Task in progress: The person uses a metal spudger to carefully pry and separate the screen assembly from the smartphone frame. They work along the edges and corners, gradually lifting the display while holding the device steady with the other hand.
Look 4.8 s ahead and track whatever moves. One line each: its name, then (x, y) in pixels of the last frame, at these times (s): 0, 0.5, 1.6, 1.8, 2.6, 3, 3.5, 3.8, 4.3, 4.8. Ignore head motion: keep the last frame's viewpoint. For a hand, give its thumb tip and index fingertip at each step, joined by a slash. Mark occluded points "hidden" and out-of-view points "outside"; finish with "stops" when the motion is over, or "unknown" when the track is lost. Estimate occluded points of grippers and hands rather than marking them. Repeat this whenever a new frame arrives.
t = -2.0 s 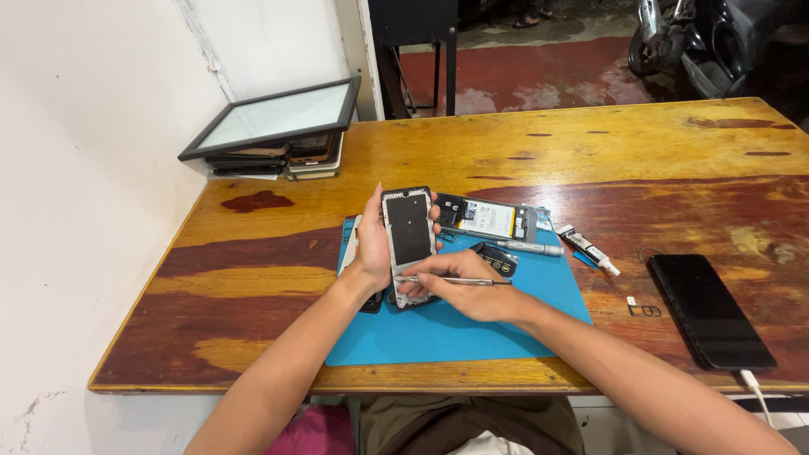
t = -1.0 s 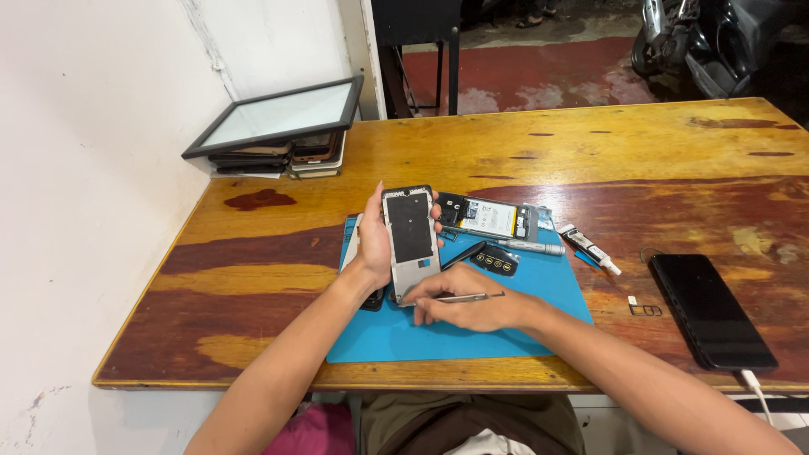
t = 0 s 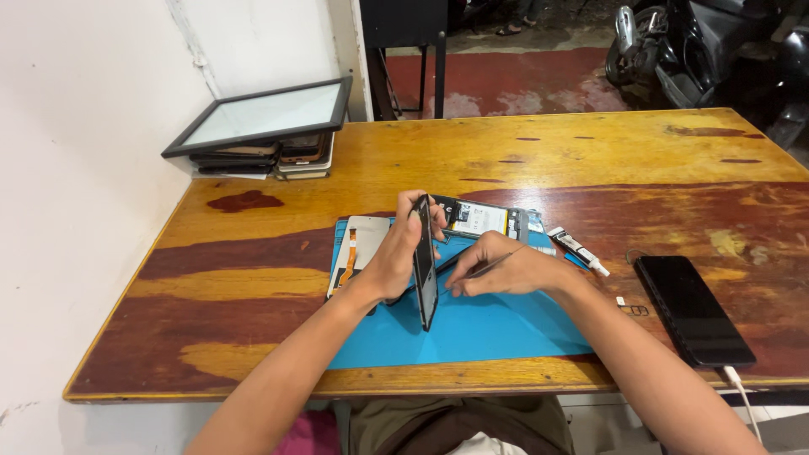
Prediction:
black and silver phone frame: (425, 262) (421, 262) (417, 264) (416, 265) (405, 273) (407, 274) stops
left hand: (412, 218)/(435, 206) (409, 219)/(429, 206) (406, 215)/(425, 211) (396, 220)/(425, 209) (382, 250)/(416, 221) (385, 254)/(416, 221) (386, 255)/(418, 224) stops
right hand: (467, 291)/(451, 288) (462, 296)/(446, 289) (454, 298)/(440, 297) (456, 291)/(449, 297) (446, 291)/(447, 301) (448, 292)/(449, 301) (447, 294)/(450, 305) (448, 295)/(447, 305) (441, 307)/(450, 321) (447, 303)/(453, 317)

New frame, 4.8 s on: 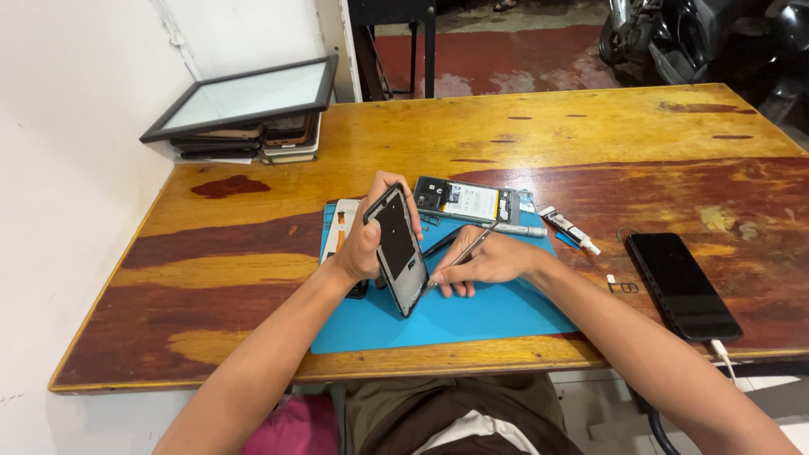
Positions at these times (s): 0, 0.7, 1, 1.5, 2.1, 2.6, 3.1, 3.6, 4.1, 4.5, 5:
black and silver phone frame: (397, 249) (399, 249) (401, 250) (402, 251) (402, 249) (403, 250) (402, 250) (390, 220) (392, 231) (387, 236) (384, 234)
thin metal spudger: (464, 254) (469, 254) (470, 254) (471, 250) (473, 252) (470, 257) (475, 252) (464, 201) (422, 277) (414, 284) (414, 281)
left hand: (369, 229)/(408, 200) (372, 225)/(408, 200) (376, 224)/(409, 200) (378, 223)/(410, 200) (378, 224)/(410, 201) (378, 224)/(411, 198) (381, 222)/(412, 194) (354, 156)/(408, 151) (358, 161)/(423, 166) (349, 166)/(416, 172) (347, 165)/(414, 170)
right hand: (435, 278)/(442, 292) (448, 274)/(435, 276) (449, 272)/(438, 274) (450, 270)/(439, 271) (449, 277)/(434, 275) (446, 287)/(431, 283) (456, 278)/(447, 273) (452, 218)/(454, 224) (421, 282)/(427, 278) (417, 289)/(428, 286) (418, 287)/(434, 285)

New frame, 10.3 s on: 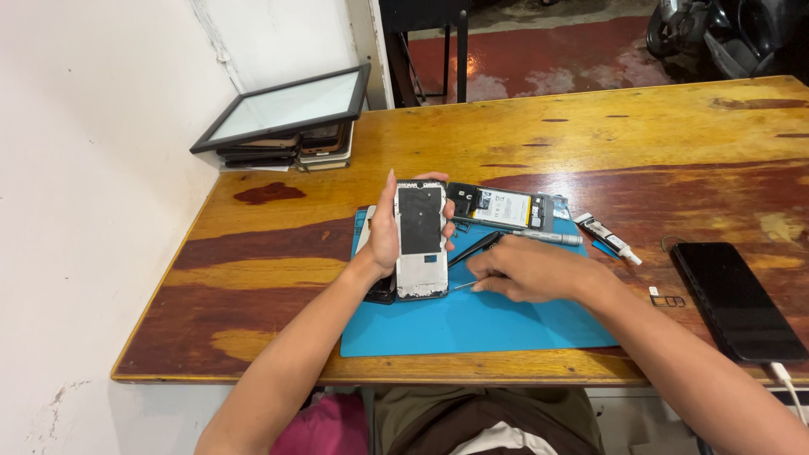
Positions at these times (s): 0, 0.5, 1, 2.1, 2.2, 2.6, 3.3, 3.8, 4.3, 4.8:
black and silver phone frame: (421, 239) (421, 240) (421, 238) (422, 238) (423, 238) (423, 238) (430, 242) (432, 249) stops
thin metal spudger: (478, 282) (481, 278) (475, 280) (472, 282) (464, 284) (458, 294) (471, 244) (476, 249) stops
left hand: (389, 172)/(447, 177) (388, 171)/(446, 176) (391, 172)/(446, 176) (392, 171)/(448, 176) (395, 170)/(450, 177) (393, 169)/(449, 176) (407, 175)/(440, 177) (418, 186)/(438, 184) stops
right hand: (477, 293)/(501, 283) (478, 290)/(502, 281) (472, 289)/(496, 281) (465, 294)/(487, 287) (462, 295)/(483, 289) (456, 302)/(470, 294) (472, 261)/(478, 260) (469, 254)/(471, 258) stops

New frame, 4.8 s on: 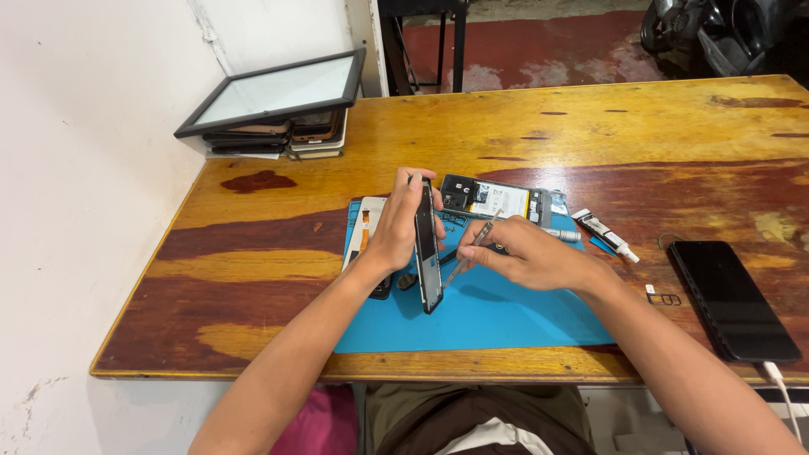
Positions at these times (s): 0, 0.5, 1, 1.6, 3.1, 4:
black and silver phone frame: (427, 245) (428, 245) (430, 246) (434, 251) (437, 255) (441, 259)
thin metal spudger: (473, 248) (470, 252) (478, 239) (517, 225) (489, 245) (519, 186)
left hand: (413, 178)/(433, 178) (415, 180)/(432, 181) (416, 179)/(432, 180) (434, 191)/(453, 191) (438, 200)/(452, 187) (443, 182)/(477, 209)
right hand: (465, 253)/(467, 258) (462, 263)/(462, 265) (465, 243)/(469, 253) (491, 212)/(476, 188) (471, 241)/(479, 248) (500, 194)/(488, 192)

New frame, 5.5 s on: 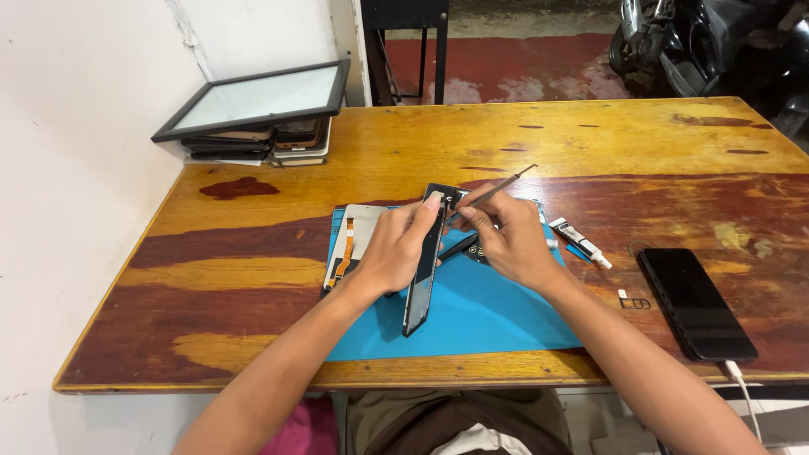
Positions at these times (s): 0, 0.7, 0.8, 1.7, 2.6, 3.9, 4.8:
thin metal spudger: (490, 193) (495, 193) (492, 195) (491, 198) (488, 198) (487, 268) (488, 265)
left hand: (434, 195)/(443, 231) (432, 191)/(443, 230) (430, 191)/(443, 229) (431, 189)/(450, 221) (423, 188)/(448, 217) (427, 202)/(439, 195) (426, 195)/(438, 195)
right hand: (464, 208)/(462, 207) (469, 207)/(464, 206) (467, 208)/(462, 208) (464, 213)/(460, 211) (465, 212)/(458, 212) (448, 232)/(448, 239) (449, 251)/(452, 258)

